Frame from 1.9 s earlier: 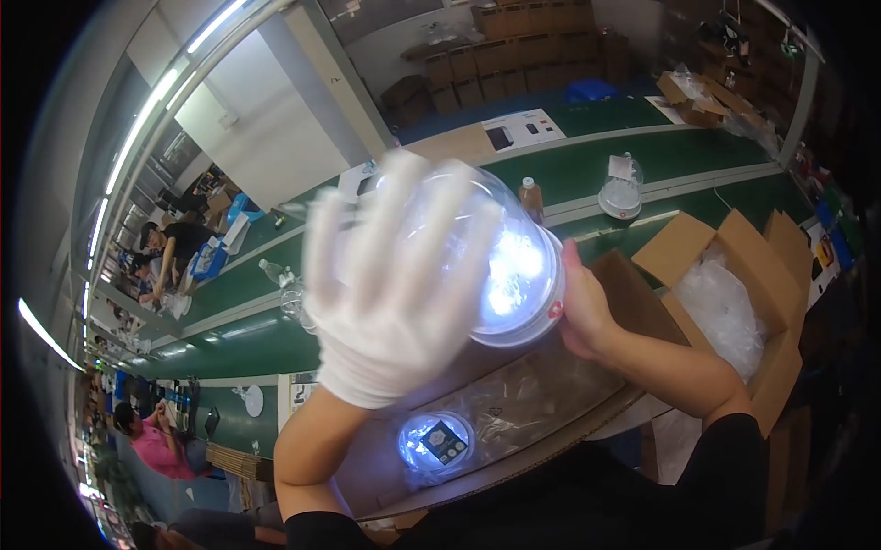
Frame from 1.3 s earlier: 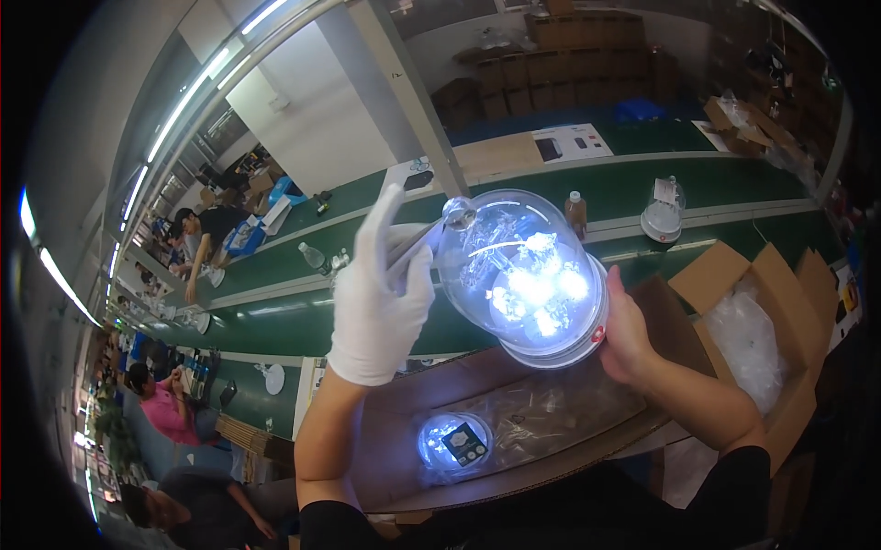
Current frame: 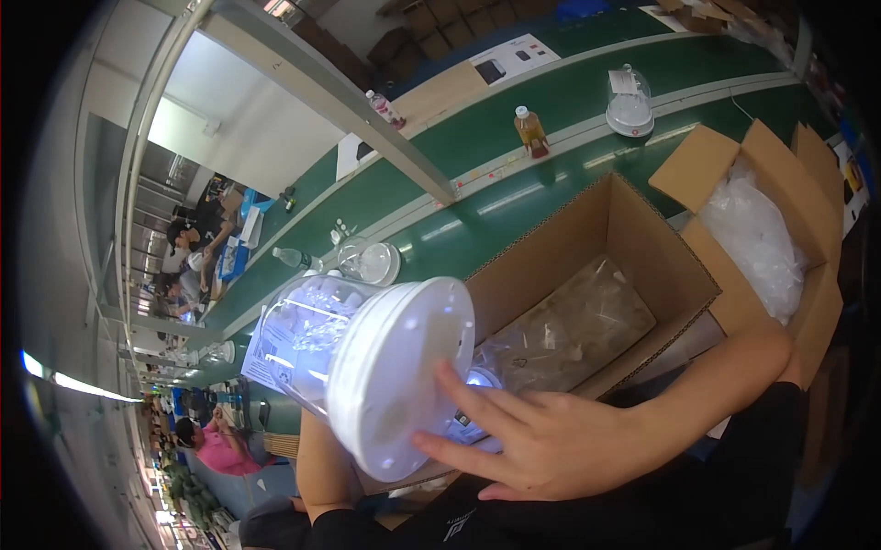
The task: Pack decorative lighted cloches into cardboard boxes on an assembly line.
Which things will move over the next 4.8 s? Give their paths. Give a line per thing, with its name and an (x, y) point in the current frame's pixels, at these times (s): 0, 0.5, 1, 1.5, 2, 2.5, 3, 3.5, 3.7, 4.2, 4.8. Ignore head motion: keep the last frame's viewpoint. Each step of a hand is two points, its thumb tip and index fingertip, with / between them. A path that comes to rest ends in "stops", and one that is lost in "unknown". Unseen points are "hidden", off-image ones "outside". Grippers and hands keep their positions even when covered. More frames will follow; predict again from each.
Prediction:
clear LED cloche with green tag: (365, 360) (516, 376) (519, 366) (481, 397) (460, 380) (448, 386) (447, 405) (433, 407) (427, 410) (419, 414) (419, 414)
clear LED cloche with green tag: (369, 261) (369, 261) (369, 261) (369, 261) (369, 261) (369, 261) (369, 261) (369, 261) (369, 261) (369, 261) (443, 217)
left hand: (298, 294)/(327, 261) (383, 317)/(381, 323) (510, 356)/(481, 351) (482, 411)/(455, 408) (449, 383)/(428, 377) (440, 377)/(423, 375) (437, 423)/(427, 415) (427, 430)/(416, 418) (422, 432)/(415, 421) (280, 424)/(301, 416) (418, 191)/(420, 177)
right hand: (487, 492)/(419, 435) (656, 492)/(582, 410) (606, 311)/(595, 310) (554, 339)/(545, 336) (554, 372)/(558, 364) (578, 403)/(583, 406) (543, 356)/(513, 331) (533, 381)/(533, 374) (507, 396)/(500, 381) (530, 430)/(537, 423) (458, 417)/(472, 416)

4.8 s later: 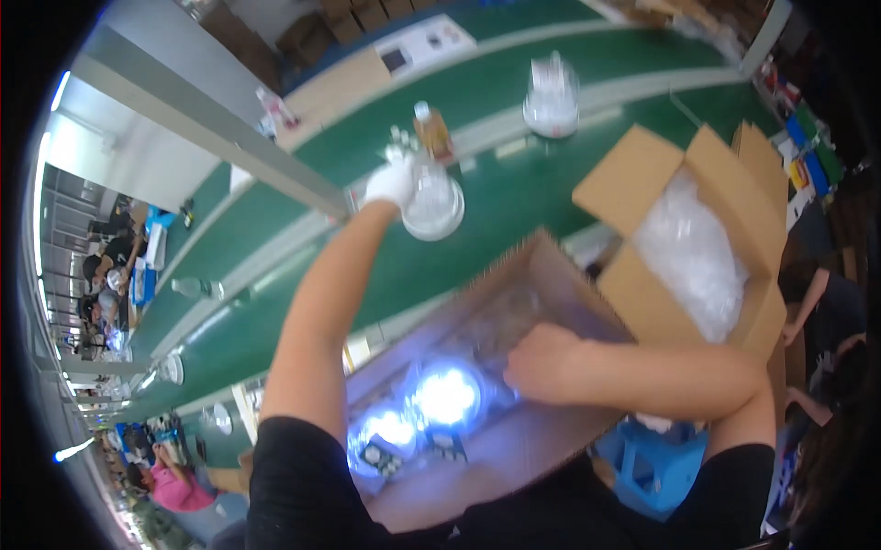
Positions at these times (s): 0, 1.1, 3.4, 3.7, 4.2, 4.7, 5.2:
clear LED cloche with green tag: (429, 199) (320, 346) (389, 264) (378, 291) (333, 359) (318, 368) (442, 370)
left hand: (414, 172)/(412, 158) (92, 416)/(100, 414) (414, 462)/(275, 329) (257, 422)/(204, 326) (121, 422)/(122, 322) (191, 391)/(178, 341) (285, 418)/(279, 431)
right hand: (531, 379)/(536, 376) (627, 284)/(432, 275) (621, 345)/(534, 278) (613, 347)/(542, 282) (578, 490)/(544, 371) outside/(547, 433) (653, 363)/(596, 268)

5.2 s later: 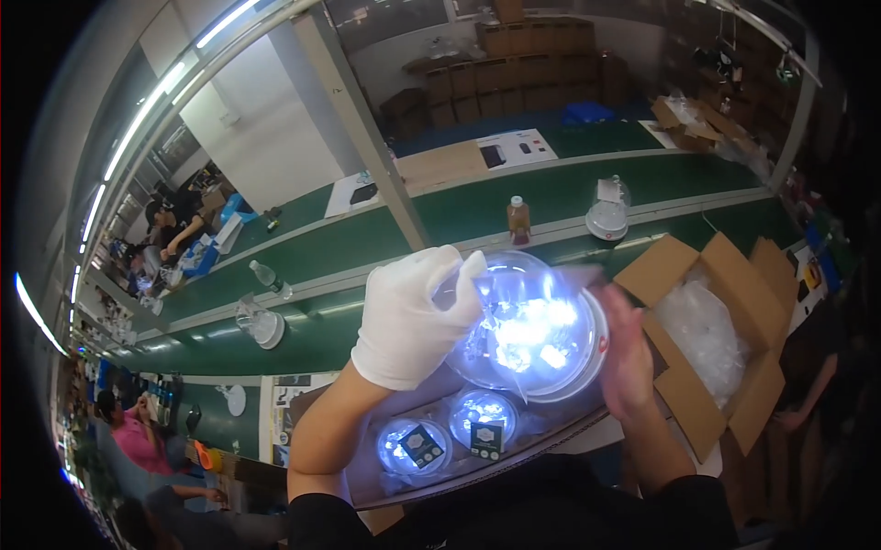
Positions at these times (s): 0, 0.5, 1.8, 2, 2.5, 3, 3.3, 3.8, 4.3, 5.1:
clear LED cloche with green tag: (520, 326) (538, 369) (554, 385) (550, 384) (525, 363) (530, 368) (538, 369) (555, 383) (557, 376) (568, 375)
left hand: (480, 269)/(458, 289) (552, 279)/(516, 292) (588, 411)/(584, 405) (580, 407)/(577, 402) (534, 359)/(515, 355) (541, 359)/(526, 357) (541, 368)/(535, 360) (566, 380)/(557, 372) (575, 387)/(565, 380) (559, 388)/(559, 383)
right hand: (639, 315)/(611, 281) (617, 388)/(618, 383) (537, 365)/(555, 362) (580, 354)/(580, 352) (603, 368)/(602, 363) (575, 419)/(567, 422) (584, 422)/(580, 422) (594, 428)/(592, 429) (633, 380)/(620, 376) (692, 347)/(683, 331)

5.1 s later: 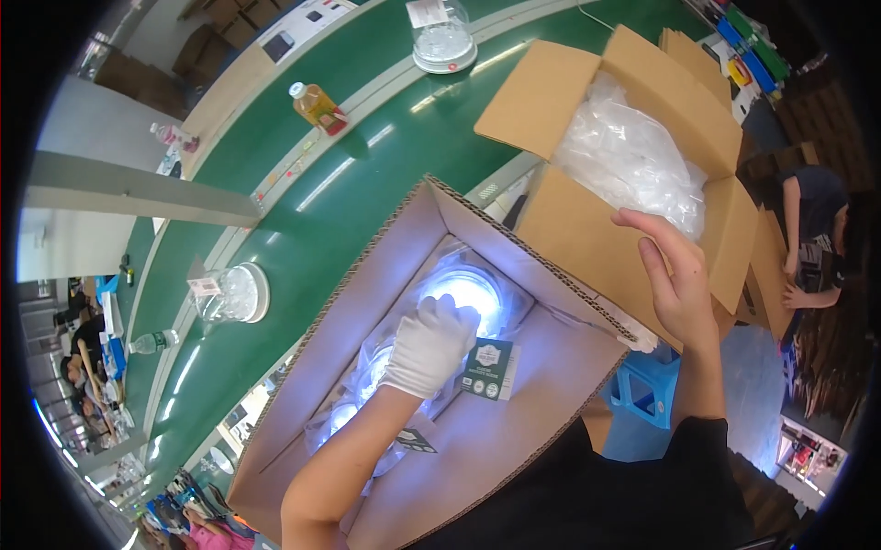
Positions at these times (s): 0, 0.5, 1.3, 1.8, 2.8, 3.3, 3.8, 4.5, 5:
clear LED cloche with green tag: (464, 302) (456, 302) (437, 336) (383, 391) (414, 349) (447, 328) (448, 311) stops
left hand: (460, 321)/(457, 316) (442, 337)/(424, 314) (445, 330)/(443, 318) (382, 405)/(370, 389) (411, 366)/(415, 352) (453, 348)/(461, 333) (460, 327)/(478, 310) (462, 339)/(459, 312) (472, 400)/(486, 370)
right hand: (649, 240)/(629, 214) (635, 225)/(617, 202) (480, 300)/(469, 296) (458, 247)/(456, 245) (461, 232)/(477, 237) (461, 223)/(482, 232) (572, 331)/(569, 304) (571, 337)/(540, 266) (571, 342)/(540, 274)

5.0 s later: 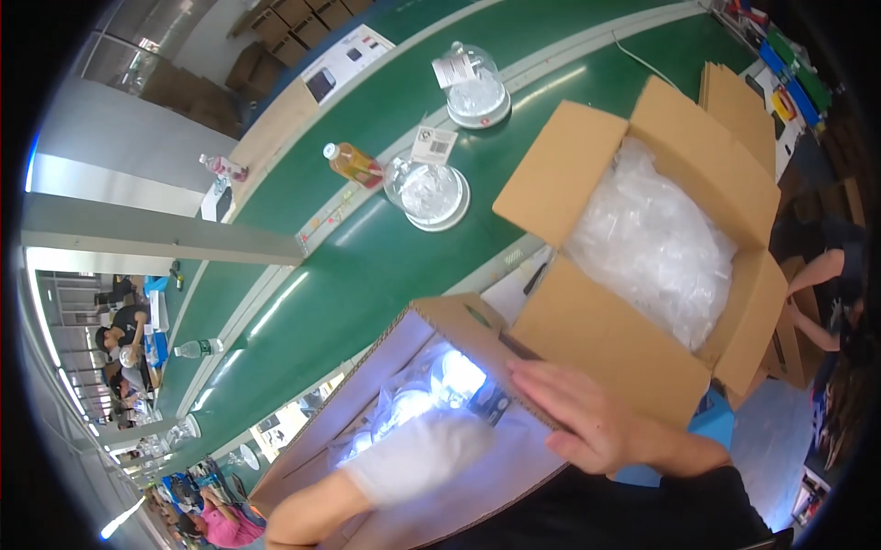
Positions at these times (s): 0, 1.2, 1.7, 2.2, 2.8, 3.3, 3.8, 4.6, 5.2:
clear LED cloche with green tag: (427, 190) (305, 276) (278, 426) (301, 452) (256, 499) hidden hidden hidden hidden
clear plastic bag: (650, 247) (651, 224) (699, 209) (594, 409) (311, 485) (320, 505) (382, 449) (382, 450) (391, 439)
left hand: (460, 464)/(478, 438) (222, 312)/(217, 307) (231, 452)/(231, 451) (268, 464)/(269, 463) (243, 500)/(226, 490) (311, 528)/(308, 525) (330, 510)/(318, 506) (364, 495)/(340, 452) (360, 491)/(333, 468)
right hand: (541, 440)/(521, 377) (667, 252)/(665, 250) (766, 181)/(759, 157) unknown

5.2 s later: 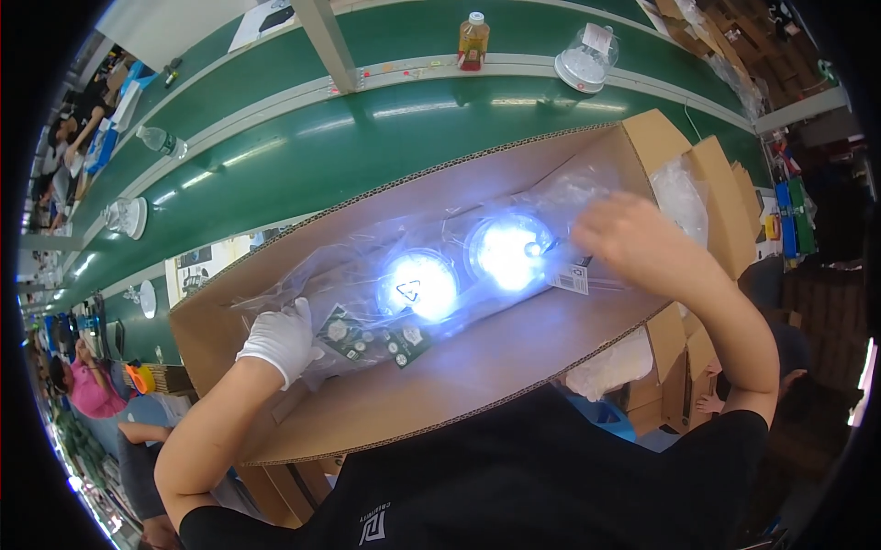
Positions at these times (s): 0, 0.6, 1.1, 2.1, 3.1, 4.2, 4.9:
clear plastic bag: (434, 275) (434, 274) (434, 276) (423, 277) (430, 295) (428, 284) (365, 309)
left hand: (316, 353)/(294, 311) (331, 354)/(323, 301) (338, 350)/(329, 303) (334, 348)/(329, 304) (322, 368)/(304, 286) (285, 352)/(277, 347) (281, 412)/(266, 397)
right hand: (602, 258)/(590, 246) (584, 308)/(593, 283) (573, 313)/(581, 297) (547, 310)/(530, 294) (551, 295)/(510, 239) (556, 275)/(506, 209) (546, 358)/(510, 283)

